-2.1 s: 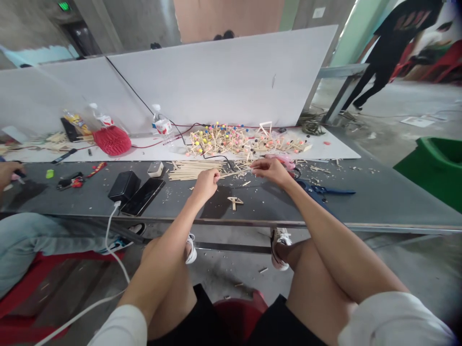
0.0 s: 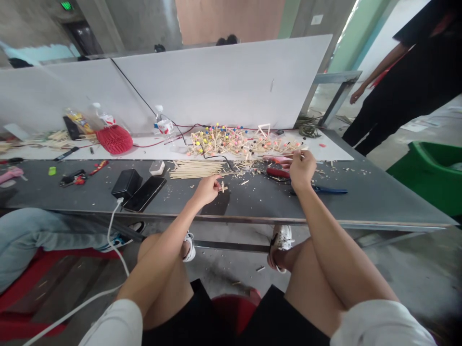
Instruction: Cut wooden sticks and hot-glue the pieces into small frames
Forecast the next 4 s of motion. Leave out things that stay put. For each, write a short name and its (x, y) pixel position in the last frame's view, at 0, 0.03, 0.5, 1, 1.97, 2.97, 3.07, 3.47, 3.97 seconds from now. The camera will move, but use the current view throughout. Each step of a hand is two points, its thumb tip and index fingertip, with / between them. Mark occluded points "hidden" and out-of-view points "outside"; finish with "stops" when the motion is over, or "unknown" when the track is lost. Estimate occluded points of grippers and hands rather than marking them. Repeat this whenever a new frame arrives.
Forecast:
long wooden stick: (283, 155) (283, 157) (269, 167) (271, 162) (237, 167) (250, 172) (250, 173) (251, 167) (249, 161)
blue-handled cutting pliers: (318, 189) (318, 189) (318, 189) (318, 189) hidden (276, 178) (268, 178) (252, 180) (253, 175)
left hand: (217, 189)/(224, 178) (217, 189)/(224, 178) (213, 183)/(218, 173) (217, 179)/(221, 177) (238, 175)/(240, 179) (240, 180)/(242, 183) (240, 180)/(242, 183) (241, 175)/(239, 179) (233, 171)/(232, 174)
right hand: (296, 149)/(292, 153) (294, 149)/(290, 153) (282, 149)/(284, 157) (297, 147)/(293, 157) unknown

